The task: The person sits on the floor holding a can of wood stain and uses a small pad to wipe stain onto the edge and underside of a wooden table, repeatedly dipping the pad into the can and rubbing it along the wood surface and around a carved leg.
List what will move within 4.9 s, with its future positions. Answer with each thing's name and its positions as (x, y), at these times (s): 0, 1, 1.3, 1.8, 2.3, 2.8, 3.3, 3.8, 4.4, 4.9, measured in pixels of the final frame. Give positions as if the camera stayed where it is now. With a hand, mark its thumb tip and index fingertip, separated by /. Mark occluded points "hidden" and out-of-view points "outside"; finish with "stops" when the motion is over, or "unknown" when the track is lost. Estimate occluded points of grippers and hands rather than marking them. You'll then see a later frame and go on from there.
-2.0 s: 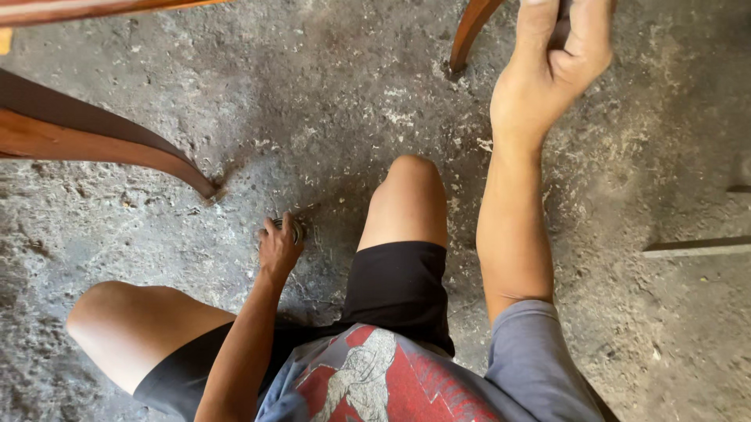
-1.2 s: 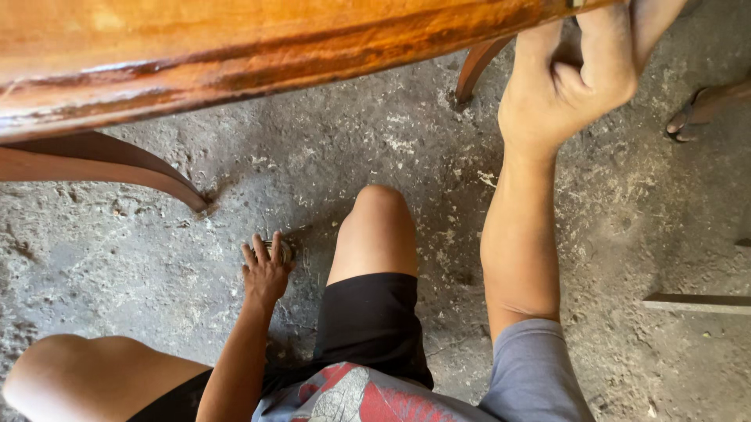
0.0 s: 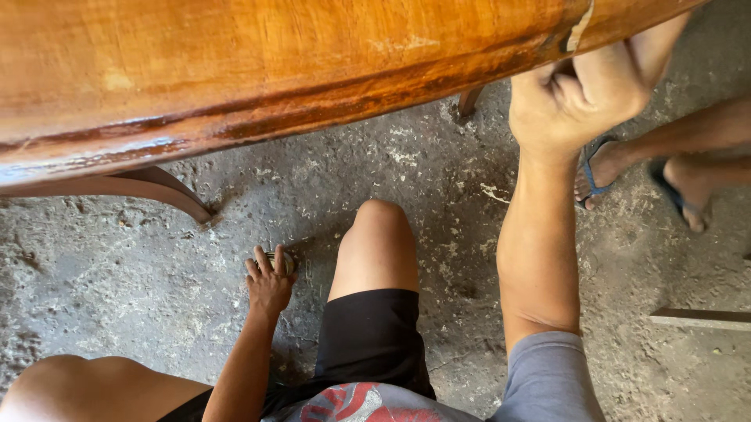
round metal can lid: (280, 263) (279, 263) (274, 262) (252, 260) (226, 257) (215, 247) (274, 267) (270, 274) (266, 280) (266, 280)
small pointed metal scraper: hidden hidden hidden (282, 263) (273, 265) (293, 249) (430, 138) (484, 118) (567, 88) (572, 78)
left hand: (297, 271)/(280, 241) (298, 269)/(279, 238) (296, 272)/(280, 239) (207, 239)/(221, 239) (201, 240)/(225, 231) (229, 237)/(213, 223) (289, 279)/(284, 243) (292, 288)/(266, 247) (289, 294)/(262, 255) (289, 295)/(261, 256)
right hand: (530, 22)/(555, 53) (527, 31)/(538, 50) (448, 127)/(446, 113) (284, 254)/(282, 251) (272, 259)/(272, 257) (300, 239)/(298, 232) (429, 158)/(445, 151) (496, 83)/(501, 74) (513, 45)/(493, 40) (537, 53)/(514, 28)

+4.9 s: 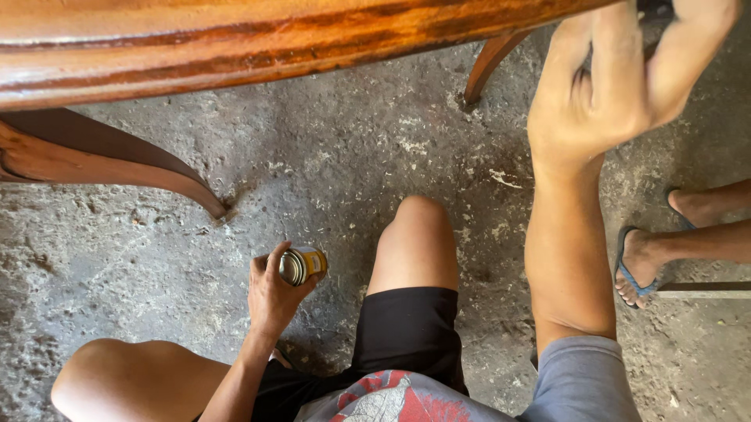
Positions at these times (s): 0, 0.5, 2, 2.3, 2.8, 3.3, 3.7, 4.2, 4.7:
small pointed metal scraper: (654, 14) hidden (676, 16) (623, 21) (686, 17) (695, 8) (585, 54) (495, 91) (428, 84)
right hand: outside outside (626, 10)/outside (564, 29)/(567, 2) (639, 12)/outside outside (545, 11)/(547, 4) (526, 77)/(548, 48) (458, 58)/(464, 44)

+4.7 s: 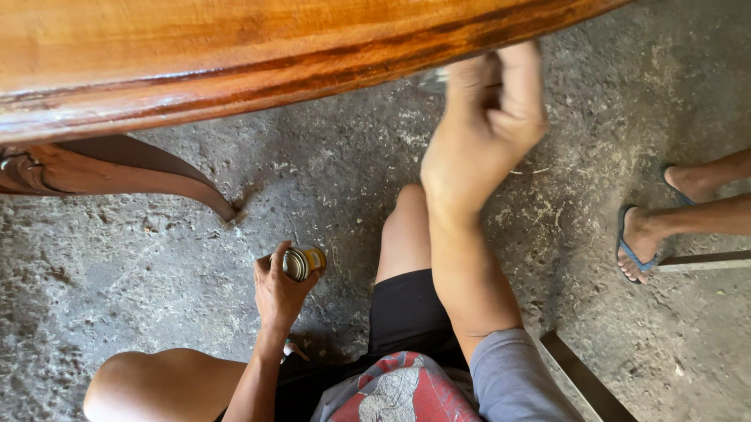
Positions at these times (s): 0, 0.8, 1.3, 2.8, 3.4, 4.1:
small yellow can: (307, 261) (304, 255) (300, 246) (339, 239) (337, 238) (334, 229)
round metal can lid: (295, 264) (290, 258) (294, 245) (334, 239) (332, 239) hidden
small pointed metal scraper: (444, 79) (459, 78) (350, 167) (366, 168) (361, 168) (358, 167)
left hand: (317, 276)/(286, 241) (312, 271)/(282, 237) (312, 252)/(287, 225) (348, 255)/(326, 210) (347, 254)/(324, 210) (340, 248)/(320, 208)
right hand: (471, 53)/(476, 40) (477, 50)/(495, 23) (355, 182)/(357, 169) (366, 180)/(368, 173) (361, 179)/(362, 174) (358, 173)/(359, 166)

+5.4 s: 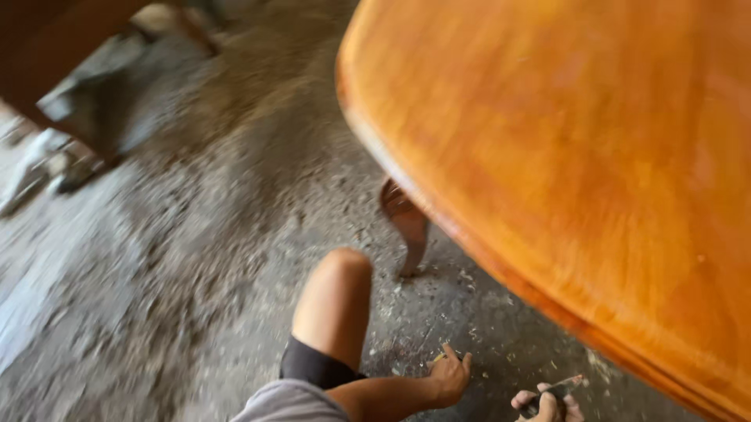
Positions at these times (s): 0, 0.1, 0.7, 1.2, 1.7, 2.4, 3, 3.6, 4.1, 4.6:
small yellow can: (441, 361) (445, 358) hidden hidden hidden hidden (420, 350) hidden hidden hidden
left hand: (458, 379)/(470, 346) (457, 381)/(470, 345) (445, 387)/(472, 355) (425, 366)/(458, 338) (420, 372)/(460, 346) (413, 368)/(458, 343) (406, 367)/(453, 340) (431, 363)/(474, 339) (440, 360)/(482, 335) (443, 359)/(483, 335)
right hand: (562, 377)/(577, 375) (552, 388)/(568, 385) outside outside (526, 378)/(546, 383) (497, 326)/(502, 339) (506, 341)/(512, 344) (538, 370)/(555, 374) outside/(593, 418) (591, 413)/outside

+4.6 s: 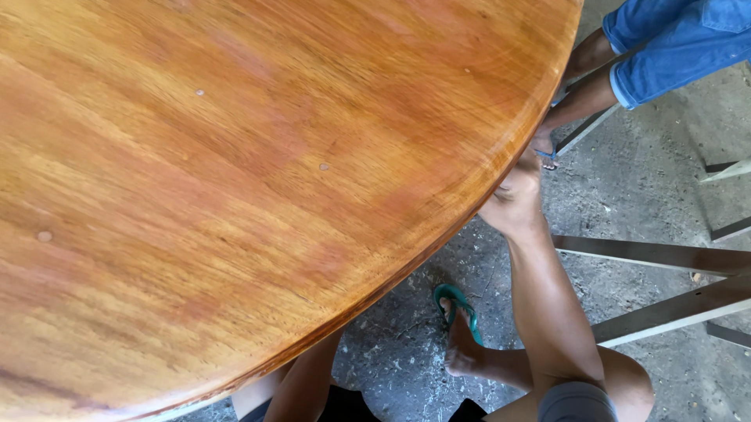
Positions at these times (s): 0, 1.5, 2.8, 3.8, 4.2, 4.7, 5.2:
left hand: (357, 282)/(340, 243) (345, 314)/(332, 281) (344, 318)/(332, 289) (351, 302)/(339, 277) unknown
right hand: (455, 173)/(463, 169) (448, 175)/(461, 165) (447, 171)/(459, 172) (456, 183)/(462, 172) (460, 194)/(455, 185) (433, 254)/(430, 240) (328, 300)/(323, 297)

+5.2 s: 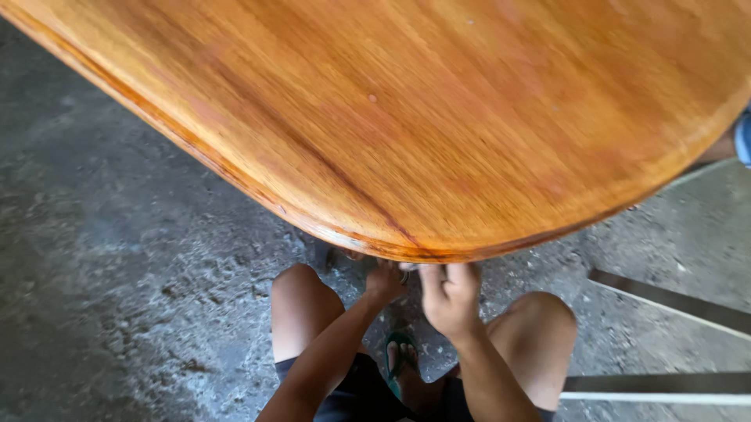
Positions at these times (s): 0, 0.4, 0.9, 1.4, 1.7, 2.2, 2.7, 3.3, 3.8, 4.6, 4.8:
small yellow can: hidden hidden (334, 287) (312, 288) (317, 272) (291, 262) (262, 261) (243, 280) (259, 278) (141, 296) (107, 273)
round metal can lid: hidden hidden (331, 287) (311, 291) (315, 274) (289, 263) (259, 261) (243, 277) (258, 276) (123, 297) (77, 278)
small pointed metal scraper: hidden (394, 276) (364, 246) (359, 236) (360, 237) (368, 232) (384, 256) (382, 287) (375, 290) (372, 271) (372, 266)
left hand: (412, 283)/(402, 260) (374, 302)/(357, 269) (345, 300)/(315, 273) (330, 304)/(294, 283) (337, 286)/(294, 268) (314, 275)/(265, 256) (276, 280)/(237, 247) (255, 293)/(232, 258) (267, 295)/(249, 257) (158, 303)/(93, 284) (126, 288)/(37, 267)
right hand: (426, 255)/(422, 251) (360, 282)/(378, 252) (327, 247)/(354, 220) (320, 240)/(361, 191) (319, 235)/(366, 190) (335, 226)/(385, 187) (362, 238)/(418, 224) (365, 261)/(399, 259) (360, 258)/(394, 254) (349, 251)/(388, 239) (345, 250)/(385, 236)

